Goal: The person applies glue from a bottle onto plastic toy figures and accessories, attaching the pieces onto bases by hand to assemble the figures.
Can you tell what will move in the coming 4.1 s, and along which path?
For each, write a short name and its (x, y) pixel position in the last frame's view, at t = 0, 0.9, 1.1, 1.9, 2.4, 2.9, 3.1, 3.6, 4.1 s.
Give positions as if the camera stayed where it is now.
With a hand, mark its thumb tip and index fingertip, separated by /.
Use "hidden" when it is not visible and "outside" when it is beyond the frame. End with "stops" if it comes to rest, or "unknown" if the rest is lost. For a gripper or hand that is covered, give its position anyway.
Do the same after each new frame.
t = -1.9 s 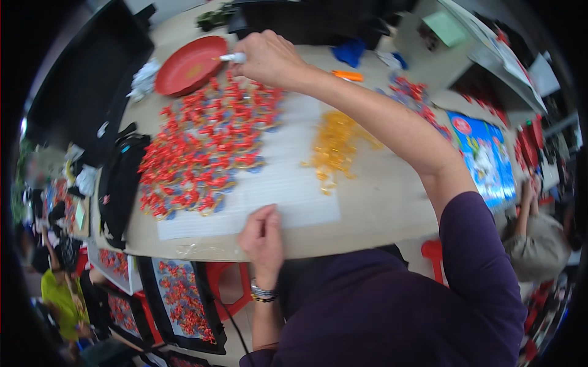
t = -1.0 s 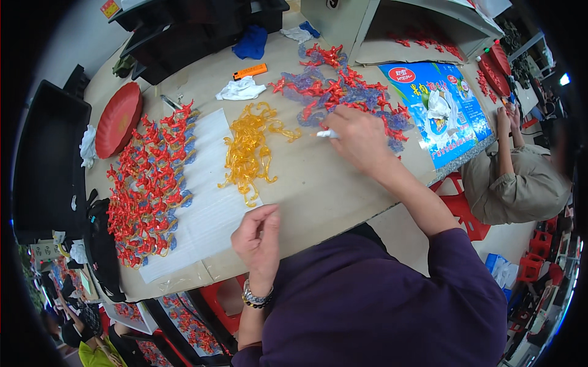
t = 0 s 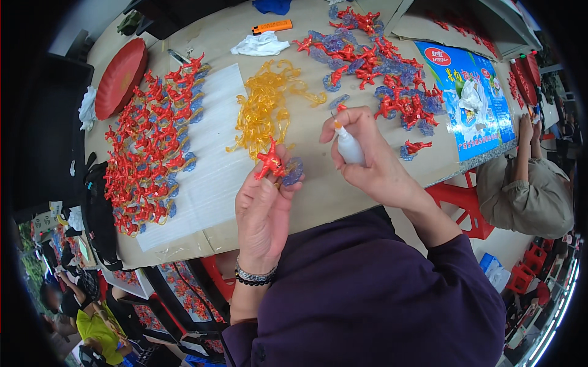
small white glue bottle: (349, 146) (334, 176) (333, 177) (337, 177) (321, 186) (318, 184) (317, 186) (339, 172) (342, 168)
red toy figure on blue base: (277, 165) (263, 191) (263, 191) (270, 185) (277, 182) (277, 181) (276, 182) (262, 188) (258, 190)
left hand: (268, 180)/(270, 150) (262, 202)/(255, 177) (266, 202)/(259, 177) (260, 194)/(271, 171) (262, 188)/(281, 170) (262, 188)/(285, 179) (266, 188)/(284, 172) (255, 197)/(259, 174) (251, 201)/(254, 175)
right hand: (340, 160)/(330, 123) (344, 177)/(340, 164) (345, 176)/(340, 165) (345, 179)/(344, 167) (335, 187)/(330, 178) (333, 185)/(327, 178) (334, 186)/(329, 177) (340, 181)/(341, 160) (345, 174)/(345, 154)

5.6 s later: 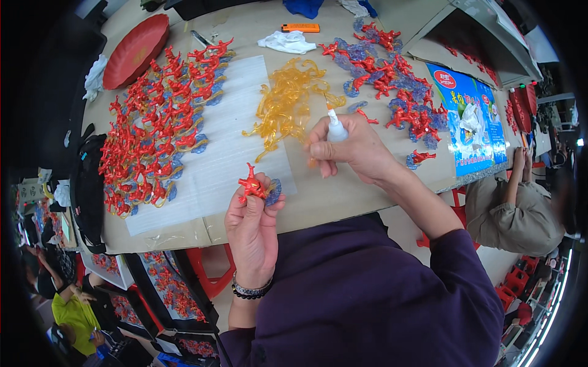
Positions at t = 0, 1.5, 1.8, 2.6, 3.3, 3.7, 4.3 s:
small white glue bottle: (336, 129) (355, 165) (345, 156) (336, 169) (337, 176) (341, 190) (344, 213)
red toy figure on blue base: (256, 187) (253, 185) (261, 186) (279, 188) (285, 187) (283, 183) (291, 186)
translucent yellow plastic accessory: (312, 160) (346, 176) (324, 160) (287, 189) (283, 196) (277, 193) (284, 198)
left hand: (250, 194)/(254, 179) (261, 204)/(250, 176) (272, 208)/(259, 177) (287, 211)/(276, 180) (290, 207)/(280, 182) (282, 204)/(283, 181) (281, 204)/(288, 183)
right hand: (307, 150)/(310, 148) (362, 156)/(352, 155) (350, 151)/(343, 149) (306, 183)/(305, 177) (304, 191)/(306, 183) (305, 194)/(305, 183) (309, 199)/(311, 185)

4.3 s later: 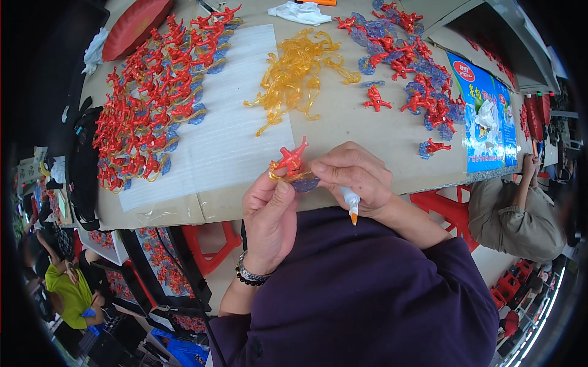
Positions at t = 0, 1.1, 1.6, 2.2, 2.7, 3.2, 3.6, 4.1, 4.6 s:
small white glue bottle: (350, 198) (342, 223) (332, 226) (333, 226) (336, 206) (369, 154) (365, 153) (343, 158) (336, 158)
red toy figure on blue base: (294, 163) (293, 172) (291, 169) (290, 169) (288, 155) (293, 144) (297, 146) stops
translucent yellow plastic accessory: (285, 176) (281, 181) (279, 177) (278, 176) (270, 164) (295, 156) (302, 156) (305, 158) (305, 160)
left hand: (282, 183)/(291, 160) (281, 187)/(292, 163) (280, 183)/(292, 159) (287, 185)/(292, 158) (289, 171)/(287, 150) (283, 160)/(284, 135) (282, 163)/(290, 138) (283, 166)/(290, 142) (282, 165)/(290, 143)
right hand: (312, 179)/(316, 164) (313, 193)/(313, 183) (315, 189)/(313, 180) (316, 192)/(313, 179) (319, 181)/(312, 167) (363, 157)/(360, 128) (375, 159)/(375, 142) (360, 167)/(362, 159) (354, 168)/(357, 160)

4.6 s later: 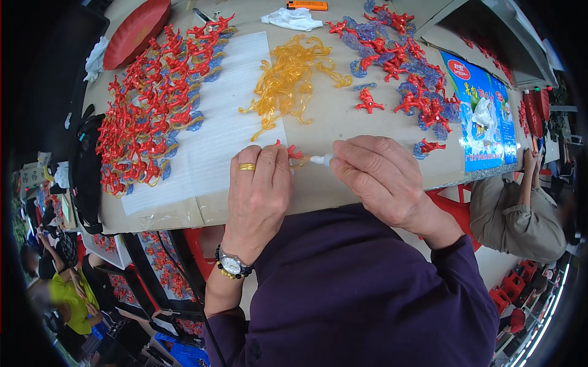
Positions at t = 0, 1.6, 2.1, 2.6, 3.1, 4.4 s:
small white glue bottle: (326, 161) (322, 160) (385, 122) (350, 154) (356, 160) (370, 189)
red toy figure on blue base: (293, 153) (294, 155) (294, 159) (310, 156) (322, 162) (328, 178)
translucent yellow plastic accessory: (299, 163) (298, 166) (300, 162) (294, 157) (308, 165) (304, 177)
left hand: (277, 169)/(283, 148) (282, 172)/(284, 151) (285, 169)/(290, 148) (305, 171)/(304, 147) (313, 180)/(297, 155) (295, 177)/(297, 168)
right hand: (344, 170)/(346, 162) (341, 172)/(344, 165) (369, 136)/(372, 114) (309, 180)/(311, 141) (316, 174)/(320, 152) (328, 185)/(332, 172)

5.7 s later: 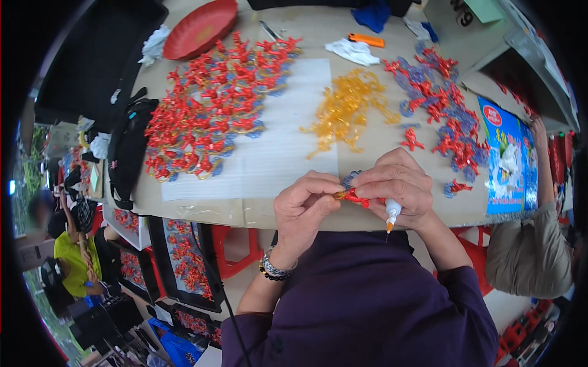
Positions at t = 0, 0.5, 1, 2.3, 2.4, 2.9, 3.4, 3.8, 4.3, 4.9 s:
small white glue bottle: (392, 210) (315, 88) (178, 165) (120, 150) (143, 142) (444, 116) (413, 130) (401, 156) (389, 162) (402, 167)
red toy figure on blue base: (355, 194) (289, 97) (168, 179) hidden hidden hidden hidden hidden hidden hidden
translucent yellow plastic accessory: (340, 195) (274, 102) (162, 190) hidden hidden hidden hidden hidden hidden hidden
red toy figure on blue base: (411, 138) (411, 138) (411, 138) (411, 138) (411, 138) (411, 138) (401, 147) (375, 181) (359, 183) (325, 169)
left hand: (343, 204)/(340, 188) (287, 189)/(275, 174) (224, 196)/(215, 195) (223, 188)/(211, 184) (220, 189)/(207, 186) (252, 190)/(243, 185) (351, 188)/(359, 180) (376, 196)/(370, 154) (358, 192)/(351, 170) (320, 165)/(318, 157)
right hand: (359, 201)/(362, 191) (290, 112)/(288, 97) (176, 186)/(167, 170) (139, 145)/(130, 145) (164, 140)/(155, 137) (427, 119)/(432, 113) (405, 139)/(411, 132) (381, 167)/(384, 170) (370, 172)/(367, 175) (396, 176)/(397, 154)

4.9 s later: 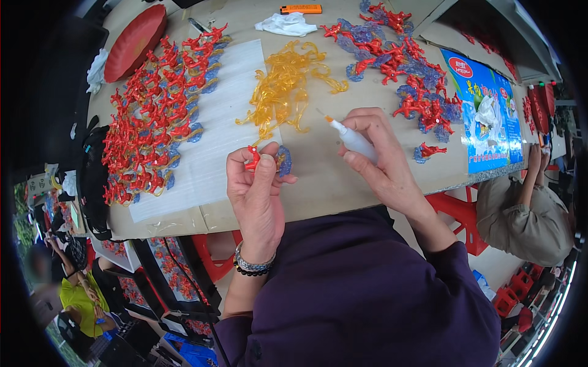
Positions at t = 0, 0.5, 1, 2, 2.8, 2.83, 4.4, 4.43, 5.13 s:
small white glue bottle: (356, 141) (354, 151) (343, 160) (346, 161) (331, 175) (331, 175) (261, 135) (260, 134) (328, 95)
red toy figure on blue base: (265, 161) (270, 163) (273, 170) (271, 168) (285, 168) (285, 169) (250, 204) (249, 204) (264, 181)
left hand: (260, 158)/(258, 149) (273, 167)/(271, 155) (280, 172)/(273, 163) (275, 173)/(273, 163) (265, 165)/(290, 161) (266, 165)/(290, 161) (269, 225)/(260, 192) (270, 226)/(260, 192) (282, 203)/(274, 171)
right hand: (351, 152)/(347, 128) (353, 163)/(362, 146) (351, 165)/(353, 155) (349, 171)/(357, 157) (346, 180)/(347, 172) (347, 180)/(347, 172) (276, 123)/(270, 121) (277, 122)/(270, 120) (298, 120)/(295, 111)

